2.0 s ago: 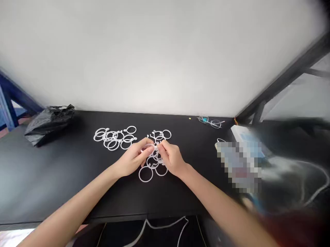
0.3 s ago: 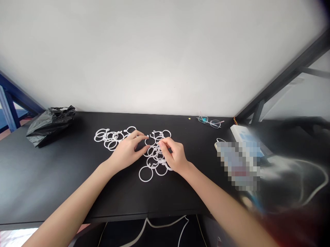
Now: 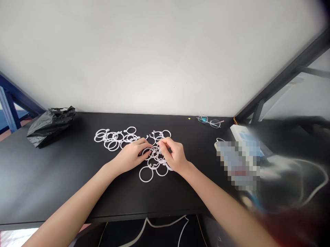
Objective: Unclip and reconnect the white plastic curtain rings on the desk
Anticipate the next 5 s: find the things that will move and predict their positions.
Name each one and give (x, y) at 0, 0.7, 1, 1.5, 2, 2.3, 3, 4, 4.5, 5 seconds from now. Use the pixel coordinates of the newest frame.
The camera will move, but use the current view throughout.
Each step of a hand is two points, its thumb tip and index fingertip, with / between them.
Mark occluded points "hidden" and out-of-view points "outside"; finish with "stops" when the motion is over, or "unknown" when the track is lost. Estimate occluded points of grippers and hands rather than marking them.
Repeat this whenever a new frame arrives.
white plastic curtain ring: (147, 152) (149, 149) (149, 146) (150, 148) (152, 144) (150, 143) (149, 143) (137, 138) (131, 136) (133, 137)
left hand: (150, 151)/(153, 150) (151, 147)/(152, 148) (153, 148)/(154, 146) (154, 152)/(155, 145) (154, 151)/(152, 151) (152, 147)/(152, 142) (152, 147)/(156, 142) (142, 142)/(140, 135) (135, 140)/(132, 133) (139, 138)/(141, 134)
right hand: (161, 144)/(161, 149) (153, 150)/(151, 148) (153, 148)/(152, 148) (153, 148)/(151, 146) (156, 142)/(157, 138) (157, 142)/(157, 143) (159, 145)/(163, 151) (160, 144)/(162, 148) (160, 144)/(157, 143) (159, 145)/(157, 143)

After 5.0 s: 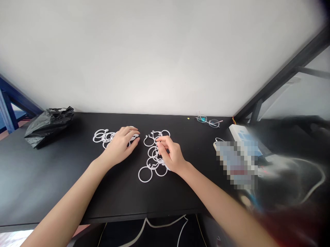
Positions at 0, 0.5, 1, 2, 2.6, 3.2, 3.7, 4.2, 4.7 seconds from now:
white plastic curtain ring: (149, 141) (149, 141) (149, 139) (144, 145) (145, 148) (138, 146) (125, 140) (127, 139) hidden
left hand: (138, 139)/(140, 135) (147, 148)/(149, 150) (145, 138)/(148, 144) (149, 142)/(151, 139) (147, 143)/(147, 150) (148, 146)/(142, 146) (135, 143)/(129, 138) (138, 141)/(133, 137) (150, 151)/(149, 148)
right hand: (158, 145)/(156, 143) (158, 145)/(155, 144) (153, 149)/(151, 141) (152, 150)/(149, 152) (151, 152)/(156, 158) (154, 149)/(157, 154) (157, 145)/(159, 150) (159, 144)/(157, 143) (160, 143)/(158, 146)

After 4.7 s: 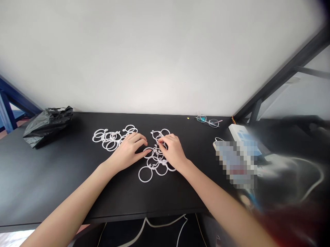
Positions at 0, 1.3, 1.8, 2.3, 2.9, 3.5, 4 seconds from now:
white plastic curtain ring: (160, 145) (147, 144) (146, 146) (148, 146) (123, 133) (117, 133) hidden
left hand: (149, 151)/(149, 147) (147, 140)/(150, 142) (152, 148)/(149, 145) (152, 145)/(149, 151) (134, 131)/(127, 131) (130, 131)/(123, 130) (140, 135)/(143, 129)
right hand: (160, 143)/(158, 145) (153, 147)/(153, 144) (153, 148)/(152, 149) (154, 148)/(160, 154) (161, 143)/(165, 150) (160, 142)/(165, 149) (162, 140)/(166, 147)

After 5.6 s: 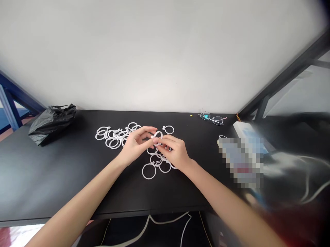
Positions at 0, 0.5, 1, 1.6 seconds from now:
white plastic curtain ring: (157, 138) (154, 136) (156, 141) (148, 133)
left hand: (158, 139)/(157, 131) (160, 142)/(160, 133) (161, 144)/(163, 138) (154, 137)/(151, 130)
right hand: (157, 145)/(154, 144) (160, 144)/(156, 134) (163, 135)/(163, 142) (166, 133)/(162, 133)

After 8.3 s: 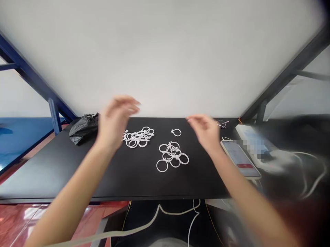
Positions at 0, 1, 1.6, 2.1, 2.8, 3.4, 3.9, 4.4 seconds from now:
white plastic curtain ring: (177, 132) (166, 142) (165, 146) (166, 146) (146, 140) (145, 138) hidden hidden

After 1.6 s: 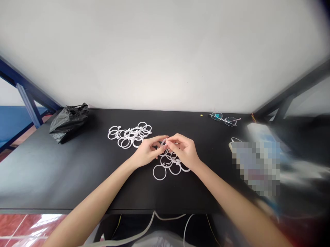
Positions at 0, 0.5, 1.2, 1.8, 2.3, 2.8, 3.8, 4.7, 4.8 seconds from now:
white plastic curtain ring: (164, 143) (165, 143) (143, 135) (142, 133) hidden hidden hidden hidden hidden
white plastic curtain ring: (162, 151) (162, 151) (162, 151) (162, 151) (162, 152) (161, 147) (161, 147) (160, 147) (152, 141)
left hand: (167, 146)/(169, 137) (169, 145)/(171, 143) (152, 135)/(150, 130) (148, 133)/(147, 129) (160, 148)/(165, 146) (160, 142)/(161, 141) (166, 145)/(166, 146) (163, 142)/(162, 149) (162, 141)/(156, 143)
right hand: (168, 143)/(166, 141) (170, 141)/(167, 143) (178, 134)/(175, 132) (169, 142)/(169, 142) (172, 138)/(171, 142) (168, 143)/(166, 142) (166, 145)/(168, 148) (169, 144)/(174, 152) (171, 142)/(174, 148)

